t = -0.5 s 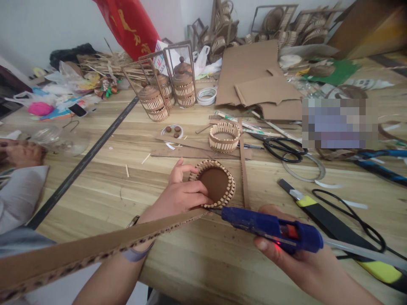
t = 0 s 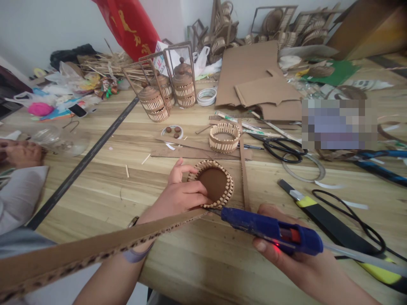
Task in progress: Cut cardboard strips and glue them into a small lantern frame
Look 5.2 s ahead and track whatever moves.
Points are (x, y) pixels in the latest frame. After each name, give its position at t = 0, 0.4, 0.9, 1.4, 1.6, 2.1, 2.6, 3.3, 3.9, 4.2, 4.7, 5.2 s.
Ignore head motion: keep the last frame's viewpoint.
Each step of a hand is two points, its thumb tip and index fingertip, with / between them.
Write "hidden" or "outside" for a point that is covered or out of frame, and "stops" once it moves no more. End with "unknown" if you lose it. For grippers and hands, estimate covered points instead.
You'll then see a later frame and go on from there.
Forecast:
blue hot glue gun: (275, 230) (275, 231) (276, 231) (277, 232) (276, 232) (275, 232) (295, 218) (309, 213) (291, 228) (280, 231) (281, 237) (286, 242)
long cardboard strip: (102, 247) (102, 252) (102, 250) (103, 253) (102, 254) (102, 249) (100, 157) (133, 89) (93, 110) (91, 118) (99, 178) (105, 198)
round cardboard and stick basket: (212, 184) (211, 184) (211, 185) (212, 185) (211, 185) (210, 184) (207, 183) (211, 182) (207, 177) (207, 179) (209, 181) (211, 182)
left hand: (210, 205)/(209, 207) (210, 206)/(209, 208) (211, 207)/(209, 208) (210, 206)/(209, 207) (210, 207)/(209, 208) (209, 205)/(208, 207) (206, 201)/(205, 203) (209, 202)/(207, 199) (198, 198)/(195, 190) (197, 202)/(194, 194) (202, 219)/(198, 206) (205, 224)/(200, 212)
right hand: (250, 234)/(265, 245) (250, 235)/(265, 246) (250, 238)/(264, 247) (251, 236)/(265, 248) (251, 236)/(266, 248) (249, 235)/(268, 248) (270, 222)/(270, 233) (283, 214)/(281, 228) (264, 231)/(262, 234) (255, 236)/(262, 241) (255, 241)/(272, 251) (256, 244)/(272, 253)

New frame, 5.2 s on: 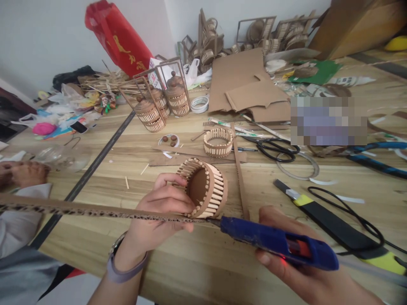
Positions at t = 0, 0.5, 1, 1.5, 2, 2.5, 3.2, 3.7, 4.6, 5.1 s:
blue hot glue gun: (280, 242) (282, 245) (281, 247) (283, 252) (285, 252) (286, 253) (287, 254) (287, 253) (275, 215) (259, 196)
long cardboard strip: (102, 211) (101, 216) (100, 218) (99, 218) (98, 217) (98, 215) (96, 211) (95, 208) (81, 170) (65, 136)
round cardboard and stick basket: (203, 188) (203, 190) (203, 190) (204, 192) (204, 192) (204, 192) (203, 191) (203, 191) (190, 174) (193, 179)
left hand: (198, 229)/(194, 218) (198, 231)/(194, 219) (198, 233)/(194, 219) (200, 236)/(194, 222) (200, 236)/(194, 222) (198, 234)/(194, 219) (198, 235)/(194, 220) (197, 234)/(194, 219) (189, 199)/(186, 195) (192, 199)/(192, 195)
right hand: (251, 247)/(268, 255) (252, 250)/(266, 259) (254, 252)/(254, 249) (254, 255)/(262, 260) (254, 256)/(265, 261) (254, 250)/(267, 259) (255, 255)/(268, 260) (253, 255)/(266, 262) (258, 216)/(257, 224) (261, 192)/(265, 193)

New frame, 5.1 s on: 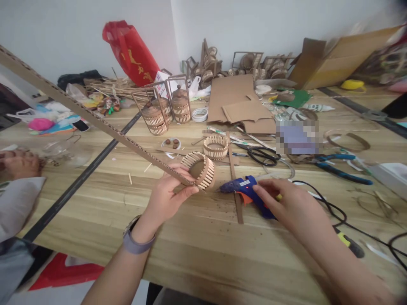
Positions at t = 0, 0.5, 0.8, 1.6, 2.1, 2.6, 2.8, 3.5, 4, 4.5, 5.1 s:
long cardboard strip: (105, 127) (115, 156) (119, 175) (134, 133) (136, 132) (137, 131) (135, 129) (174, 163) (169, 161) (117, 142) (113, 140)
round cardboard and stick basket: (198, 171) (211, 180) (216, 183) (216, 184) (216, 185) (216, 185) (216, 185) (211, 186) (209, 183) (196, 172) (197, 173)
left hand: (198, 187)/(197, 185) (206, 200)/(205, 196) (212, 208)/(212, 203) (214, 193)/(215, 191) (214, 194)/(216, 194) (215, 195)/(216, 193) (215, 196)/(217, 192) (205, 181)/(208, 188) (202, 179)/(206, 184) (190, 177)/(193, 170) (188, 177)/(192, 167)
right hand: (250, 187)/(254, 189) (217, 206)/(221, 210) (223, 208)/(226, 213) (220, 206)/(229, 212) (219, 206)/(231, 212) (219, 206)/(231, 212) (219, 207)/(231, 213) (217, 206)/(224, 212) (223, 201)/(228, 209) (247, 200)/(250, 200) (256, 213)/(256, 207)

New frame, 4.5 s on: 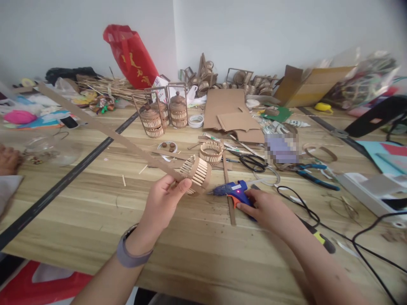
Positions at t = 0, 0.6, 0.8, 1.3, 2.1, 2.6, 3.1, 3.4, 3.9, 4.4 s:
blue hot glue gun: (237, 191) (236, 193) (237, 194) (243, 177) (255, 167) stops
long cardboard strip: (121, 141) (118, 139) (120, 139) (113, 130) (166, 111) (194, 125) (217, 122) (225, 129) (239, 130) (243, 125)
round cardboard and stick basket: (196, 175) (196, 175) (197, 174) (196, 175) (199, 182) (205, 185) (206, 187) (208, 187) (207, 189) (202, 194)
round cardboard and stick ring: (211, 152) (211, 152) (211, 152) (211, 152) (211, 152) (211, 152) (211, 152) (211, 153) (209, 150) (205, 176)
left hand: (190, 178)/(193, 173) (189, 178)/(191, 170) (189, 179)/(192, 171) (193, 180)/(194, 177) (207, 193)/(203, 196) (210, 199)/(206, 202) (213, 201)/(207, 204) (215, 205)/(209, 200) (211, 196)/(208, 191) (182, 172)/(188, 178)
right hand: (239, 203)/(242, 204) (248, 215)/(248, 210) (248, 218)/(251, 219) (248, 191)/(249, 186) (258, 174)/(261, 172) unknown

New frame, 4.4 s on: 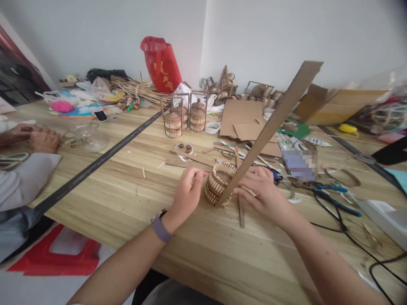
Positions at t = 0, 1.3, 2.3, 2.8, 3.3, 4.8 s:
long cardboard strip: (266, 136) (265, 136) (254, 153) (254, 154) (256, 157) (253, 157)
round cardboard and stick basket: (218, 194) (218, 195) (226, 185) (223, 191) hidden hidden
round cardboard and stick ring: (223, 178) (223, 179) (228, 177) (232, 168) (234, 160) (234, 162)
left hand: (201, 171)/(205, 177) (199, 170)/(203, 176) (252, 149)/(264, 171) (259, 167)/(267, 166) (250, 181)/(259, 180) (246, 174)/(253, 175)
right hand: (233, 188)/(231, 190) (231, 194)/(226, 193) (235, 193)/(212, 188) (230, 197)/(221, 199) (232, 192)/(213, 192) (232, 186)/(220, 200)

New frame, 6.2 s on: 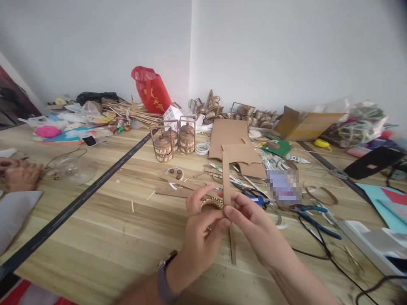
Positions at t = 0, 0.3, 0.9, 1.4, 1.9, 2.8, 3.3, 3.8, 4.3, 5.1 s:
long cardboard strip: (227, 191) (225, 193) (220, 188) (211, 186) (212, 197) (205, 199) (203, 201) (198, 197) (191, 192) (185, 195)
round cardboard and stick basket: (212, 222) (212, 222) (212, 222) (197, 231) (192, 232) stops
round cardboard and stick ring: (212, 208) (212, 208) (212, 208) (198, 218) (193, 219) stops
left hand: (228, 219)/(232, 219) (227, 219)/(229, 224) (211, 205)/(215, 222) (191, 188)/(197, 191) (188, 191)/(194, 194) (228, 189)/(213, 201) (228, 198)/(215, 210) (183, 196)/(184, 199) (183, 193)/(184, 201) (181, 198)/(189, 200)
right hand: (222, 204)/(213, 195) (221, 204)/(212, 193) (230, 187)/(219, 188) (217, 211)/(203, 214) (245, 184)/(231, 202) (228, 195)/(231, 209) (226, 199)/(231, 209) (225, 193)/(232, 206) (199, 196)/(208, 195) (192, 197)/(196, 198)

